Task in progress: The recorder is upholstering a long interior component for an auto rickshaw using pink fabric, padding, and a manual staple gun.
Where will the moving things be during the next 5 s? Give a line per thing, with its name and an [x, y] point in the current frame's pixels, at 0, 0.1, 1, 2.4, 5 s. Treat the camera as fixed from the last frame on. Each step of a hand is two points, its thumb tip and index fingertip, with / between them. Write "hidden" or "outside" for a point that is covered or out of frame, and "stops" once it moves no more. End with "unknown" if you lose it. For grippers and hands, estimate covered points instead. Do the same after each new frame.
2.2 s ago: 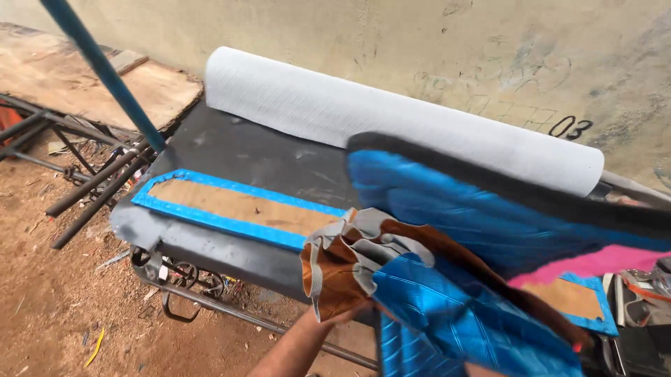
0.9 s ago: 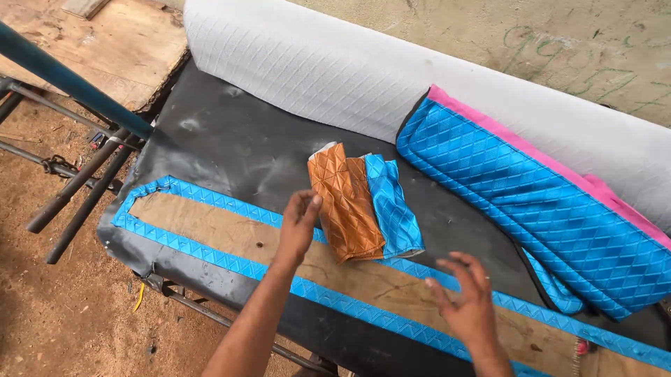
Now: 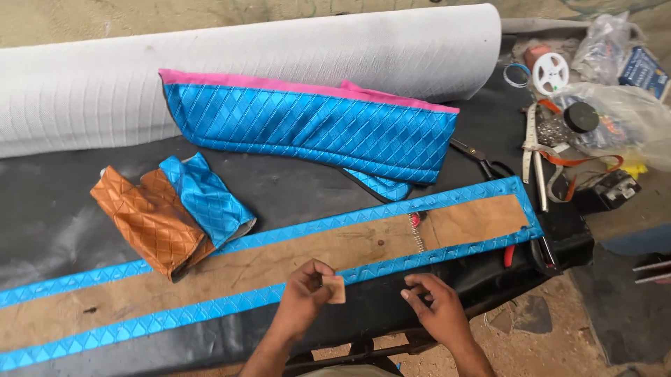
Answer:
orange and blue quilted fabric scraps: [173, 215] [173, 215] [198, 158] [174, 195] [174, 195]
long blue quilted panel with pink backing: [312, 128] [312, 128] [312, 128] [497, 200] [164, 330]
folded reddish banknote: [333, 289] [353, 306] hidden hidden hidden
left hand: [329, 288]/[328, 272] [349, 296]/[343, 291] [278, 292]/[293, 306] [485, 355]/[501, 349] outside
right hand: [404, 293]/[407, 279] [405, 284]/[406, 270] [235, 219]/[219, 199] [599, 280]/[591, 253] unknown

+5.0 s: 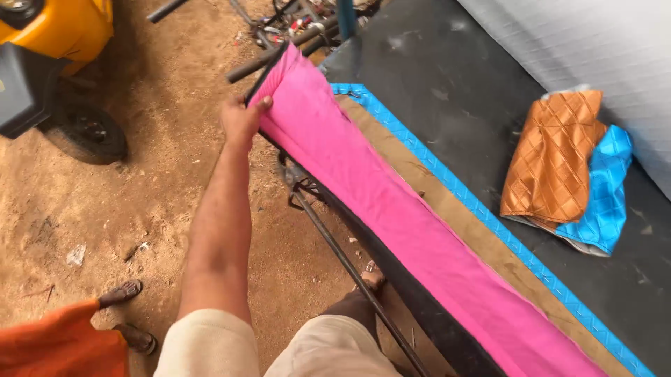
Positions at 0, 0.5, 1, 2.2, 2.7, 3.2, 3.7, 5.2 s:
long blue quilted panel with pink backing: [404, 225] [485, 200] [497, 242] hidden hidden hidden hidden hidden
left hand: [264, 105]/[255, 103] [328, 53]/[308, 44] [304, 178]/[304, 177] outside outside outside outside outside

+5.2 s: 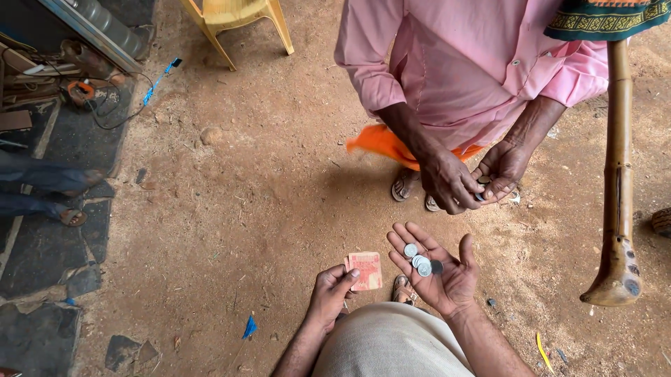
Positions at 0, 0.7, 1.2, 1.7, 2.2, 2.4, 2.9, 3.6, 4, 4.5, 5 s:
folded reddish banknote: [364, 271] [364, 257] [360, 252] [380, 219] [330, 231] [328, 236] [314, 237] [337, 241] [341, 245] [337, 244] [343, 240]
handful of silver coins: [421, 262] [439, 274] [431, 268] [392, 268] [352, 268] [344, 274] [330, 274] [345, 282] [347, 285] [348, 279] [351, 278]
left hand: [357, 272]/[363, 275] [354, 259]/[359, 262] [350, 254]/[358, 256] [357, 224]/[373, 203] [328, 228]/[338, 237] [325, 234]/[343, 233] [314, 234]/[326, 241] [328, 237]/[349, 224] [332, 240]/[355, 232] [332, 239]/[349, 237] [338, 234]/[361, 227]
right hand: [470, 232]/[409, 226] [508, 243]/[416, 219] [499, 237]/[413, 214] [426, 254]/[390, 209] [402, 254]/[389, 216] [366, 263]/[362, 241] [369, 256]/[369, 239] [364, 276]/[366, 261] [370, 276]/[374, 263] [381, 270]/[380, 246] [391, 261]/[388, 258]

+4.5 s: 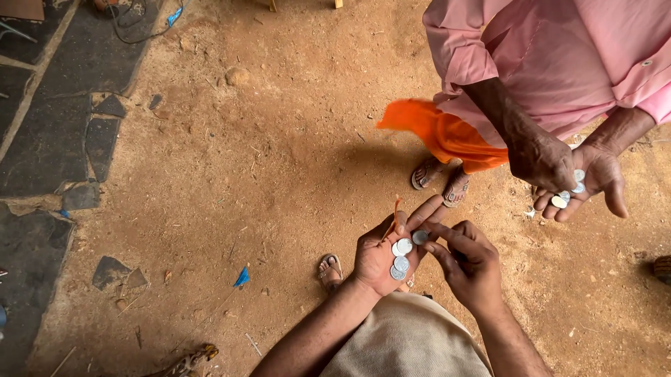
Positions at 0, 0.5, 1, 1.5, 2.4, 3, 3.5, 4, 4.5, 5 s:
folded reddish banknote: [393, 219] [397, 215] [393, 214] [394, 214] [414, 200] [381, 197] [376, 201] [393, 222] [388, 224] [391, 229]
handful of silver coins: [402, 257] [402, 256] [401, 257] [401, 264] [428, 237] [444, 239] [386, 229] hidden hidden hidden
left hand: [387, 213]/[407, 214] [392, 209]/[419, 205] [390, 213]/[410, 212] [389, 208]/[420, 198] [404, 195]/[430, 193] [379, 199]/[395, 185] [375, 206]/[386, 210] [384, 220]/[391, 220] [381, 222]/[391, 224] [384, 225]/[395, 225]
right hand: [425, 251]/[428, 225] [436, 242]/[433, 238] [443, 244]/[439, 240] [412, 255]/[416, 246] [451, 222]/[448, 219] [459, 205]/[445, 231] [466, 261]/[415, 237] [448, 243]/[436, 248] [439, 248]/[426, 256] [438, 251]/[426, 258]

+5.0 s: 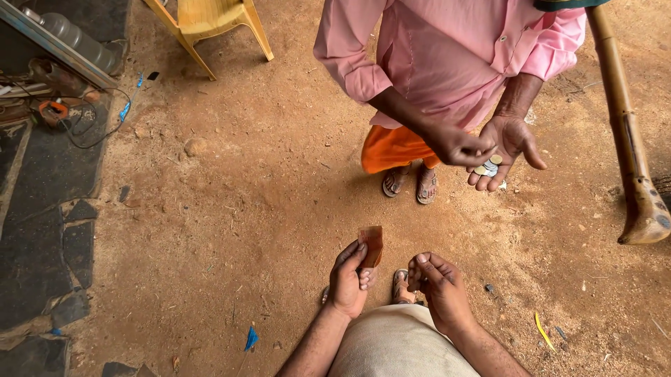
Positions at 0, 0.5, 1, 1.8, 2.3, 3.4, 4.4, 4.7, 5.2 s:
folded reddish banknote: [370, 247] [364, 244] [360, 245] [355, 242] [343, 238] [358, 234] [373, 239] [373, 239] [367, 239]
handful of silver coins: hidden hidden hidden hidden [417, 252] [424, 262] hidden hidden [435, 273]
left hand: [362, 245]/[374, 243] [358, 244]/[369, 246] [353, 244]/[366, 245] [348, 243]/[358, 244] [339, 241]/[346, 250] [352, 237]/[369, 237] [362, 240]/[380, 229] stops
right hand: [422, 257]/[412, 267] [457, 241]/[434, 243] [481, 222]/[437, 213] [436, 233]/[409, 231] [417, 239]/[407, 233] [442, 238]/[411, 237] [410, 251]/[409, 250] [416, 262]/[411, 252] [445, 262]/[425, 251]

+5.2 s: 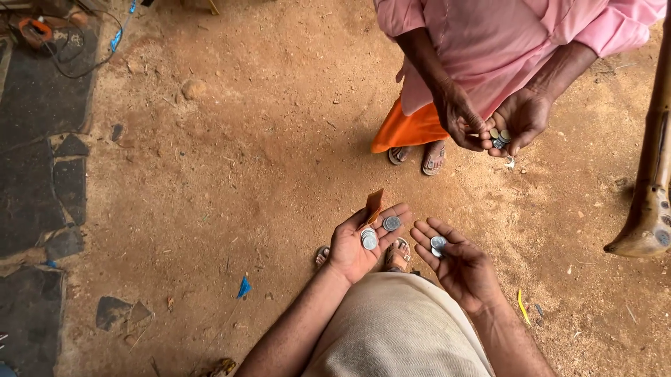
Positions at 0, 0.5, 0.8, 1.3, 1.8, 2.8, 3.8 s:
folded reddish banknote: [373, 206] [375, 205] [380, 209] [394, 218] [378, 213] [452, 167] hidden
handful of silver coins: [369, 239] [371, 238] [374, 240] [382, 249] [372, 244] [360, 249] [351, 221]
left hand: [365, 204]/[388, 195] [366, 204]/[390, 196] [369, 207]/[392, 199] [383, 215]/[408, 213] [370, 207]/[391, 195] [358, 222]/[365, 229] [313, 198]/[344, 200]
right hand: [451, 236]/[430, 223] [448, 235]/[434, 224] [443, 239]/[436, 230] [417, 244]/[417, 239] [485, 229]/[438, 231] [454, 176]/[461, 187] [364, 194]/[350, 206]

